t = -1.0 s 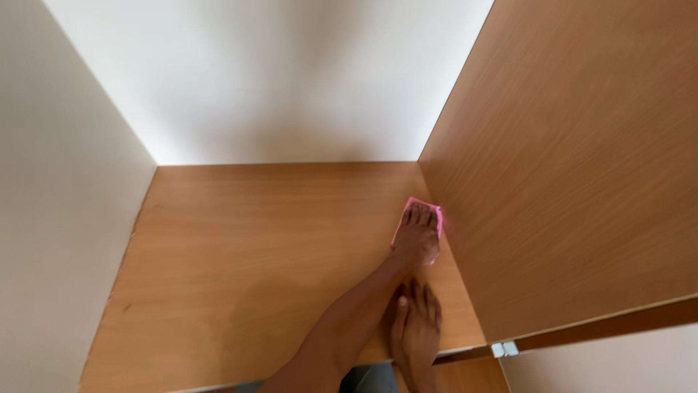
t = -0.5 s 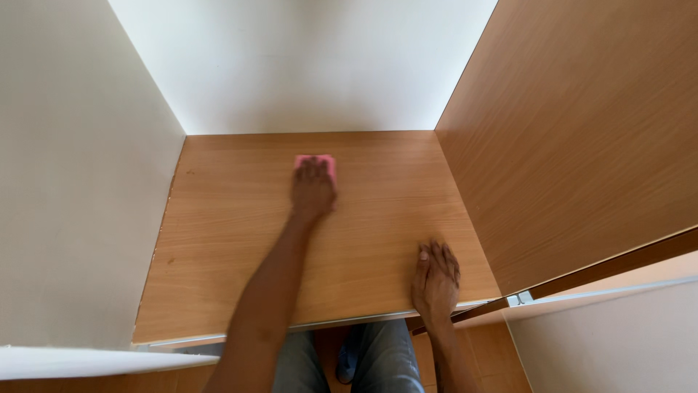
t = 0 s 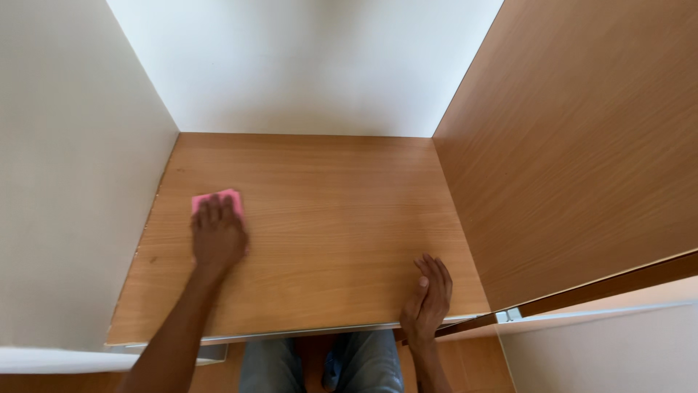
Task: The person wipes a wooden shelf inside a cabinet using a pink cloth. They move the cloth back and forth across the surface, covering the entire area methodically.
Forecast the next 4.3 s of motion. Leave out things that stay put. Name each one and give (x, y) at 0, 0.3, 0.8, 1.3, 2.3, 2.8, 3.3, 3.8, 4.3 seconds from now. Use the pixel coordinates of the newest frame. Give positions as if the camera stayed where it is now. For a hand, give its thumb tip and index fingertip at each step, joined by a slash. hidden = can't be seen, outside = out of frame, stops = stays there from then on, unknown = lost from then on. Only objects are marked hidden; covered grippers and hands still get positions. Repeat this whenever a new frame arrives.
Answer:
pink cloth: (217, 210) (366, 204) (456, 265) (381, 285) (290, 265) (428, 272) (247, 260) (169, 273) (329, 225)
left hand: (242, 217)/(233, 192) (380, 222)/(381, 192) (484, 290)/(479, 247) (394, 319)/(400, 282) (319, 291)/(305, 256) (454, 310)/(456, 268) (272, 285)/(266, 254) (216, 286)/(187, 259) (352, 254)/(346, 220)
right hand: (429, 288)/(420, 268) (444, 299)/(436, 279) (511, 347)/(502, 315) (448, 287)/(448, 262) (421, 266)/(447, 249) (463, 260)/(450, 250) (457, 257)/(444, 250) (453, 259)/(441, 252) (460, 265)/(443, 257)

